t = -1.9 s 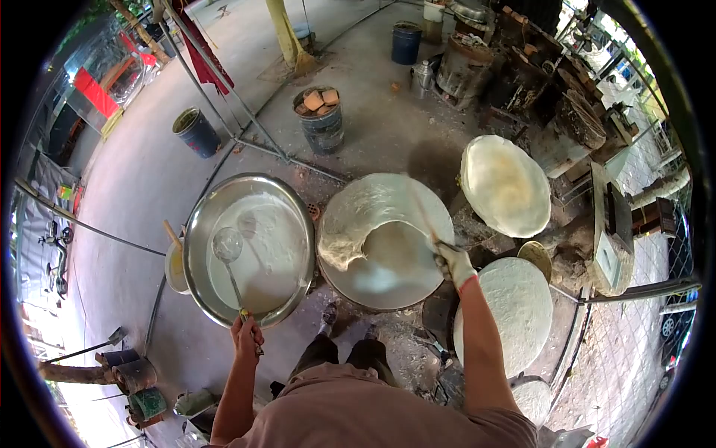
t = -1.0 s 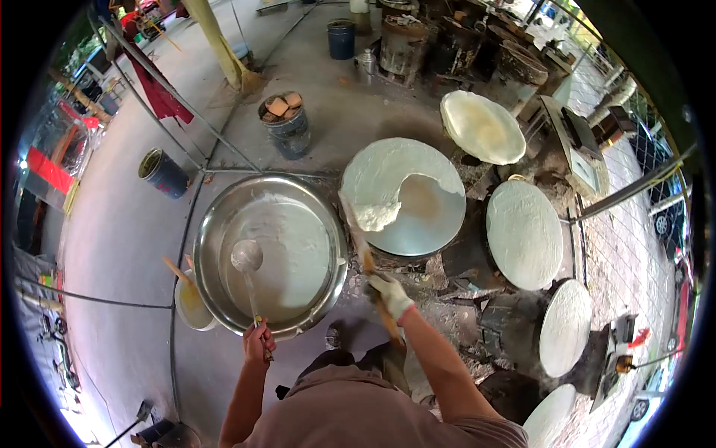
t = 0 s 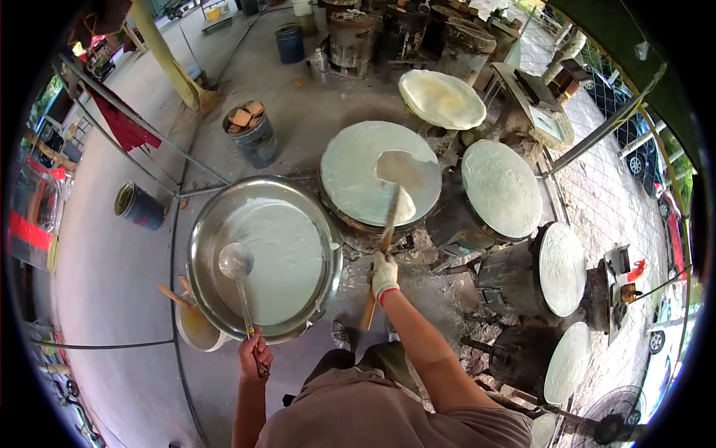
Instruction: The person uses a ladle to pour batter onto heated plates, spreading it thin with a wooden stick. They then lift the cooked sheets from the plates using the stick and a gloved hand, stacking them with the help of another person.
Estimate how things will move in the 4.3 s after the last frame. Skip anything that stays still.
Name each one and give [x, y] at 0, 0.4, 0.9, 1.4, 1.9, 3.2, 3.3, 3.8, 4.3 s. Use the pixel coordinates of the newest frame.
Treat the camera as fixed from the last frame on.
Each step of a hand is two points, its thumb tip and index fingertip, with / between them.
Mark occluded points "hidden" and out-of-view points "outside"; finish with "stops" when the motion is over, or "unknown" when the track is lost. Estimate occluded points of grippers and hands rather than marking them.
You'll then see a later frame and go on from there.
metal ladle with yellow handle: [243, 300] [297, 289] [373, 257] [367, 243] [343, 244] [391, 249] [389, 249] [378, 206] [376, 205]
wooden spreading stick: [385, 249] [406, 242] [446, 208] [446, 179] [425, 193] [435, 166] [428, 190] [442, 216] [418, 239]
left hand: [254, 337]/[259, 330] [309, 323]/[311, 314] [385, 297]/[386, 287] [378, 284]/[380, 274] [352, 284]/[354, 275] [403, 279]/[404, 285] [402, 280]/[403, 289] [394, 237]/[391, 242] [382, 244]/[378, 251]
right hand: [376, 257]/[374, 258] [408, 255]/[405, 254] [452, 222]/[452, 226] [451, 194]/[452, 198] [429, 207]/[426, 201] [444, 176]/[439, 175] [437, 199]/[431, 194] [435, 234]/[430, 231] [411, 240]/[408, 233]

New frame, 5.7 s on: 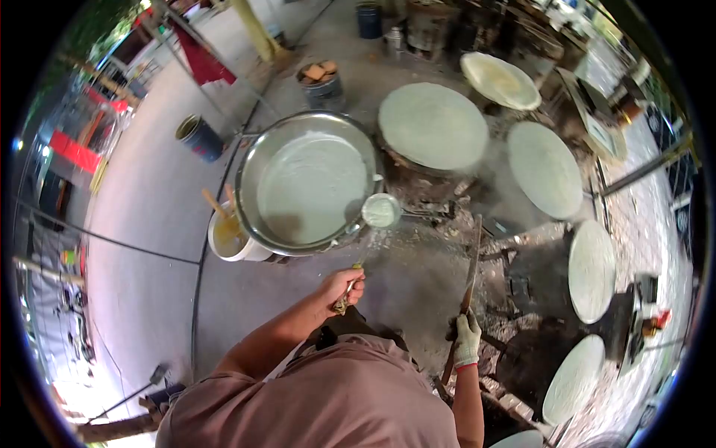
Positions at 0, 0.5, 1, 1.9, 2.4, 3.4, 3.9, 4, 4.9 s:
metal ladle with yellow handle: [365, 246] [289, 204] [287, 161] [402, 282] outside outside outside outside outside
wooden spreading stick: [468, 297] [339, 208] [316, 197] [413, 314] outside outside outside outside outside
left hand: [361, 271]/[362, 279] [279, 231]/[278, 229] [286, 180]/[277, 184] [370, 287]/[360, 280] outside outside outside outside outside
right hand: [461, 315]/[462, 306] [348, 202]/[357, 203] [317, 187]/[313, 193] [396, 335]/[410, 327] outside outside outside outside outside

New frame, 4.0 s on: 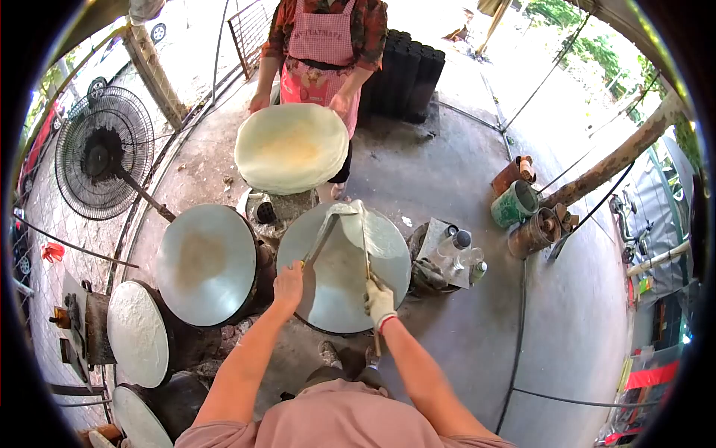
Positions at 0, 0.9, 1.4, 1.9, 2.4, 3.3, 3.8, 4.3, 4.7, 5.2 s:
metal ladle with yellow handle: [319, 241] [278, 275] [255, 283] [266, 314] [326, 347] [321, 364] [228, 405] [224, 429] [262, 430] [352, 411]
wooden spreading stick: [368, 272] [355, 271] [350, 269] [353, 252] [362, 268] [399, 320] [322, 356] [331, 368] [355, 363] [415, 326]
left hand: [300, 274]/[295, 269] [257, 320]/[257, 300] [279, 328]/[279, 328] [301, 348]/[298, 348] [345, 396]/[338, 394] [333, 412]/[324, 405] [263, 445]/[260, 440] outside outside [375, 439]/[374, 431]
right hand: [374, 286]/[374, 279] [360, 274]/[360, 267] [370, 280]/[364, 276] [365, 255]/[362, 256] [375, 263]/[374, 264] [407, 334]/[401, 333] [319, 366]/[320, 363] [329, 365]/[324, 367] [356, 371]/[354, 372] [425, 335]/[423, 335]

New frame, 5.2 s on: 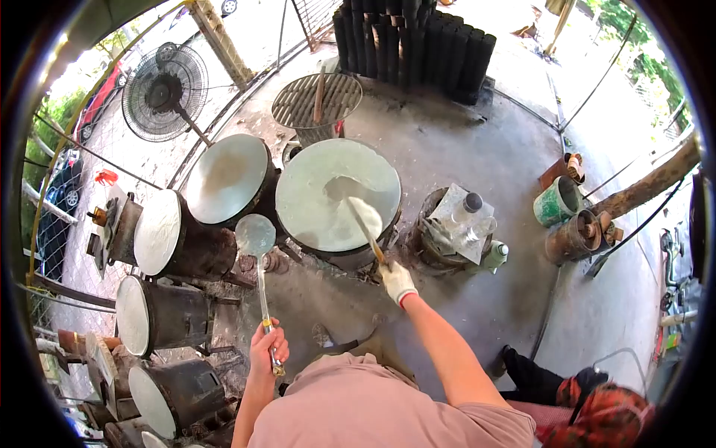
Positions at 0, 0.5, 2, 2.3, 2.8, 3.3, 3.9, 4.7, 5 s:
metal ladle with yellow handle: [262, 286] [282, 272] [285, 264] [285, 270] [298, 239] [276, 229] [189, 172] [202, 153] [195, 151]
wooden spreading stick: [378, 253] [363, 269] [357, 203] [358, 207] [368, 273] [368, 256] [291, 197] [229, 178] [218, 169]
left hand: [273, 331]/[276, 323] [288, 317]/[294, 310] [283, 295]/[287, 293] [286, 301]/[288, 300] [313, 267]/[309, 269] [278, 267]/[280, 266] [190, 207]/[190, 206] [190, 177]/[192, 172] [183, 176]/[185, 171]
right hand: [384, 265]/[387, 269] [380, 283]/[383, 280] [367, 214]/[369, 212] [364, 216]/[367, 218] [368, 264]/[366, 262] [361, 246]/[362, 240] [291, 210]/[292, 207] [223, 175]/[229, 176] [215, 169]/[220, 169]

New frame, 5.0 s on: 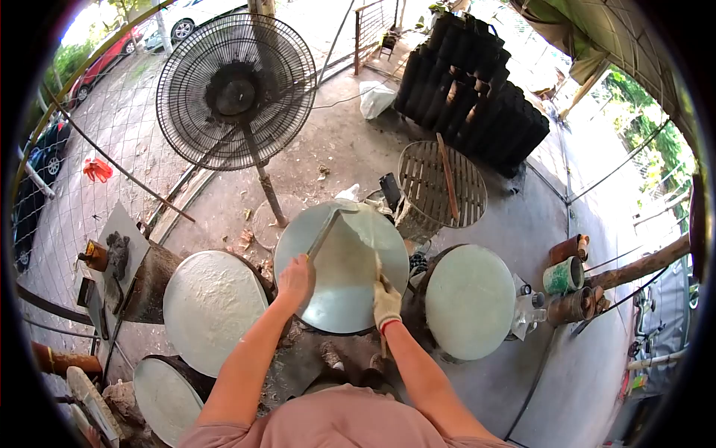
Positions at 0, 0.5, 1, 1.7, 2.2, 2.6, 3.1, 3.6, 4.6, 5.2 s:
metal ladle with yellow handle: [323, 234] [300, 245] [274, 266] [248, 290] [259, 319] [313, 349] [331, 353] [319, 370] [233, 421] [315, 401]
wooden spreading stick: [379, 280] [360, 276] [368, 263] [368, 255] [342, 266] [378, 251] [370, 300] [396, 328] [343, 365] [400, 352]
left hand: [302, 270]/[302, 262] [272, 284]/[277, 262] [246, 308]/[253, 286] [269, 344]/[258, 332] [294, 360]/[288, 356] [332, 393]/[321, 385] [348, 400]/[338, 392] [325, 417]/[316, 407] outside [350, 437]/[343, 430]
right hand: [380, 283]/[377, 277] [360, 279]/[358, 274] [366, 274]/[365, 268] [373, 261]/[370, 263] [357, 267]/[356, 270] [384, 250]/[382, 253] [387, 295]/[383, 297] [399, 339]/[393, 337] [340, 371]/[340, 373] [407, 361]/[404, 359]

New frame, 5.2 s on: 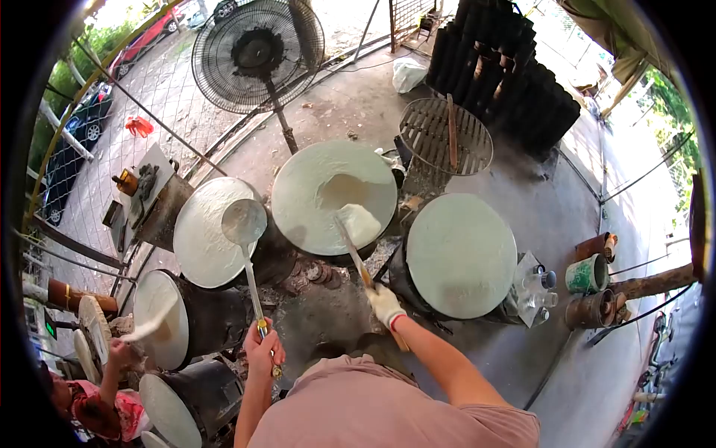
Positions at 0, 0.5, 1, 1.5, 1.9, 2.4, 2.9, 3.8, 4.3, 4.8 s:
metal ladle with yellow handle: [251, 278] [284, 259] [260, 269] [273, 275] [288, 269] [298, 279] [304, 247] [229, 330] [183, 362] [164, 371]
wooden spreading stick: [365, 276] [389, 245] [383, 239] [370, 259] [378, 213] [363, 222] [373, 275] [306, 256] [252, 196] [213, 197]
thin round cooked sheet: [215, 233] [215, 233] [215, 233] [215, 233] [215, 233] [215, 233] [215, 233] [215, 233] [214, 235] [195, 237]
left hand: [274, 333]/[271, 323] [304, 318]/[301, 307] [273, 325]/[272, 315] [275, 322]/[279, 314] [292, 313]/[296, 307] [305, 312]/[304, 312] [318, 276]/[313, 277] [246, 348]/[247, 355] [198, 380]/[199, 382] [177, 386]/[177, 386]
right hand: [369, 285]/[370, 287] [391, 256]/[395, 258] [382, 239]/[382, 234] [369, 277]/[370, 270] [379, 219]/[379, 215] [372, 229]/[372, 228] [373, 270]/[372, 268] [308, 261]/[309, 257] [242, 197]/[254, 198] [206, 202]/[211, 205]

